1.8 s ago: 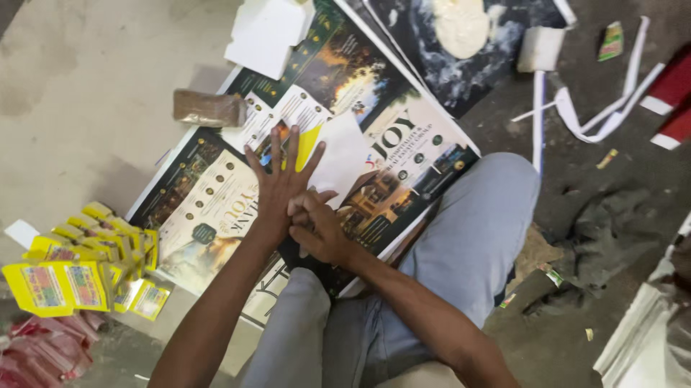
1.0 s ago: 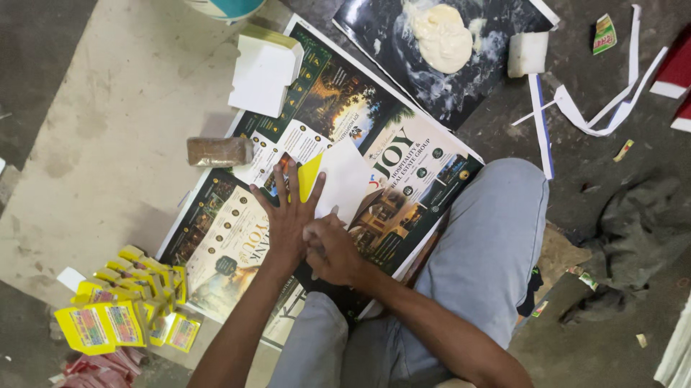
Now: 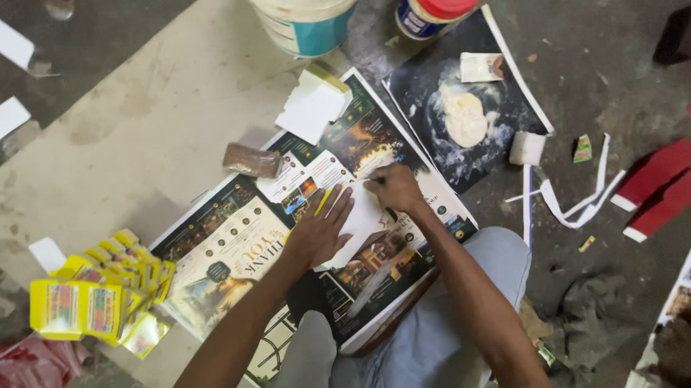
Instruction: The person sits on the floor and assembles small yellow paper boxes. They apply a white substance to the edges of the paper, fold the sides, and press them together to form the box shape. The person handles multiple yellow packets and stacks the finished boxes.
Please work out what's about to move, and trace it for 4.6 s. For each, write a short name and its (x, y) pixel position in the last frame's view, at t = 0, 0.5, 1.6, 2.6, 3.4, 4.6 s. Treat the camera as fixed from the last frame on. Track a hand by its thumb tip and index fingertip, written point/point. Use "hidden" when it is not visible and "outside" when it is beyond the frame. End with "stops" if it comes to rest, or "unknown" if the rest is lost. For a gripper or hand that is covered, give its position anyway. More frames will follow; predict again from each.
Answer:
white sponge block: (527, 149) (527, 149) (527, 149) (527, 149) (527, 149) (512, 149)
fanned stack of white and yellow box blanks: (350, 221) (345, 220) (372, 198) (369, 176) (374, 174) (357, 188)
left hand: (352, 237)/(350, 200) (346, 236)/(345, 199) (378, 211)/(371, 178) (378, 192)/(367, 153) (365, 175)/(357, 141) (363, 238)/(364, 224)
right hand: (365, 187)/(368, 182) (364, 196)/(370, 202) (396, 174)/(402, 180) (383, 188)/(382, 182) (370, 214)/(375, 213) (503, 164)/(530, 140)

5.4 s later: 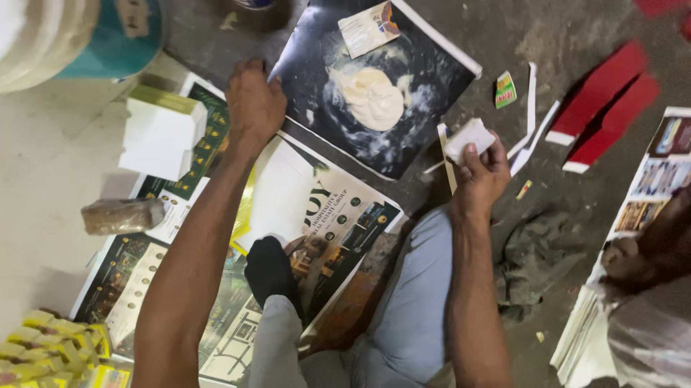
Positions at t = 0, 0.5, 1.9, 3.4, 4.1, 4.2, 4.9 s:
white sponge block: (469, 141) (481, 138) (415, 135) (405, 136) (306, 199) (295, 203) (298, 183)
black sheet with glue paste: (374, 83) (392, 87) (412, 81) (389, 60) stops
left hand: (276, 78)/(263, 60) (298, 104)/(292, 85) (329, 121)/(326, 112) (240, 202)/(237, 190) (275, 183)/(271, 153) stops
right hand: (471, 144)/(486, 128) (477, 147)/(499, 118) (409, 136)/(428, 127) (411, 135)/(424, 113) (325, 210)/(323, 185) (315, 206)/(308, 181) (321, 180)/(319, 165)

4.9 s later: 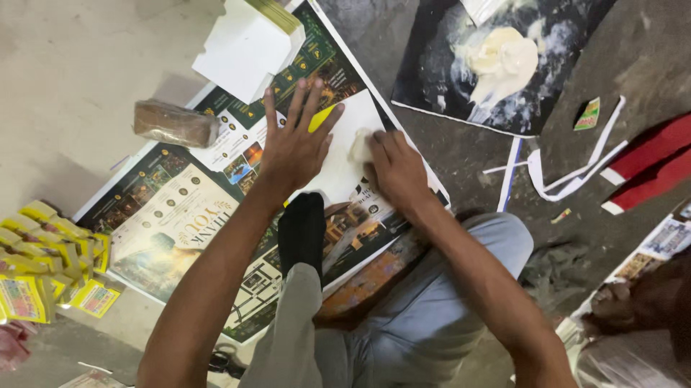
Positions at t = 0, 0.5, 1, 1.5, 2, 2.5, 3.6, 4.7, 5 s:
white sponge block: (365, 147) (357, 165) (362, 187) (360, 199) (350, 162) (365, 112) (388, 129) (354, 191) (368, 170)
right hand: (379, 151)/(382, 135) (370, 166)/(373, 141) (358, 200)/(363, 174) (354, 208)/(358, 185) (353, 189)/(356, 165) (364, 150)/(366, 128) (385, 143)/(389, 140) (347, 189)/(350, 164) (362, 174)/(362, 153)

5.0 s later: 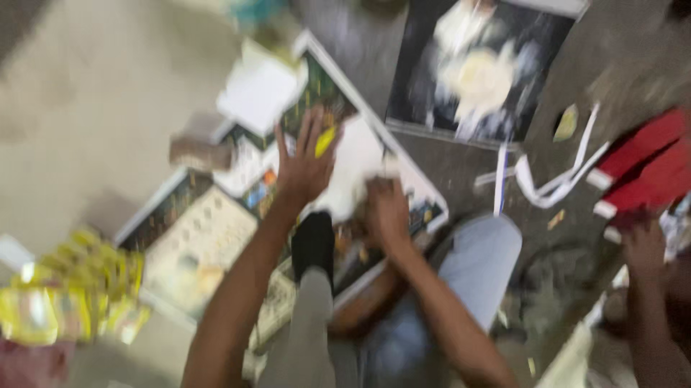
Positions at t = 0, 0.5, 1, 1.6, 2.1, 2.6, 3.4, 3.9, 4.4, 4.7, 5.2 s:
white sponge block: (370, 186) (394, 171) (386, 154) (360, 198) (369, 171) (401, 178) (354, 120) (456, 132) (460, 160) (341, 171) (363, 134)
left hand: (335, 157)/(341, 127) (337, 157)/(342, 127) (337, 156)/(343, 127) (337, 156)/(342, 127) (336, 157)/(341, 128) (335, 158)/(337, 128) (311, 198)/(318, 163) (310, 198)/(315, 164) (305, 198)/(315, 164) (305, 195)/(317, 163) (308, 186)/(317, 161)
right hand: (366, 190)/(364, 171) (392, 196)/(389, 178) (390, 164)/(385, 149) (370, 201)/(371, 182) (366, 186)/(365, 164) (398, 195)/(402, 173) (353, 139)/(353, 116) (446, 139)/(467, 125) (454, 155)/(459, 143) (346, 180)/(348, 153) (362, 150)/(368, 135)

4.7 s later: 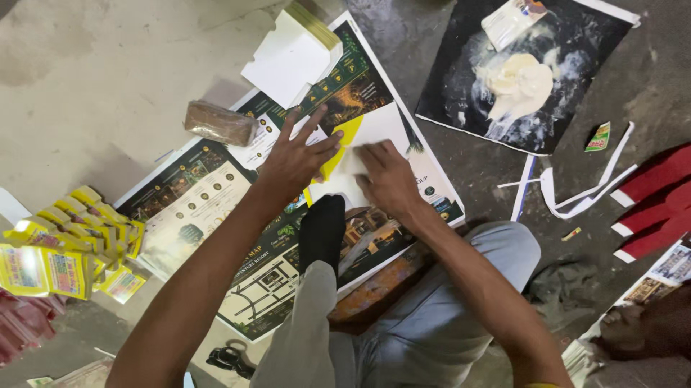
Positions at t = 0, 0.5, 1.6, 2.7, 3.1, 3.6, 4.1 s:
white sponge block: (360, 160) (387, 124) (388, 98) (355, 170) (359, 153) (359, 158) (372, 156)
left hand: (319, 180)/(336, 149) (324, 172)/(336, 146) (331, 159)/(338, 141) (325, 178)/(339, 148) (331, 163)/(339, 143) (332, 166)/(327, 164) (327, 164)/(325, 160)
right hand: (364, 170)/(370, 141) (384, 141)/(392, 125) (380, 130)/(387, 103) (352, 186)/(355, 162) (364, 167)/(365, 144) (364, 171)/(360, 147) (374, 165)/(376, 142)

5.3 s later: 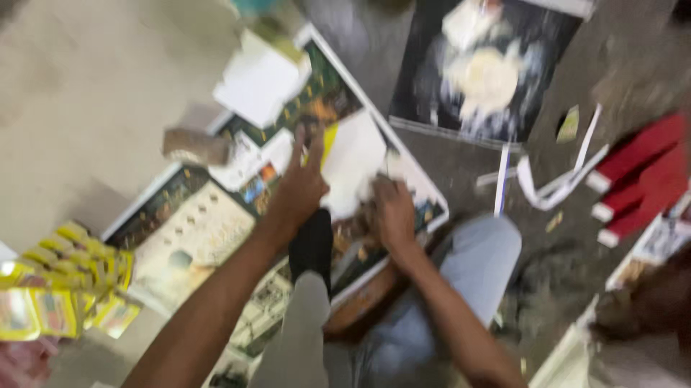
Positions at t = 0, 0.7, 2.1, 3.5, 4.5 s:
white sponge block: (373, 189) (513, 123) (545, 100) stops
left hand: (319, 183)/(312, 179) (299, 185)/(296, 184) (300, 178)/(295, 182) (298, 175)/(303, 165) (308, 176)/(303, 176)
right hand: (369, 193)/(368, 171) (504, 125)/(527, 107) (380, 180)/(373, 151) (465, 157)/(469, 118) (371, 150)/(342, 128)

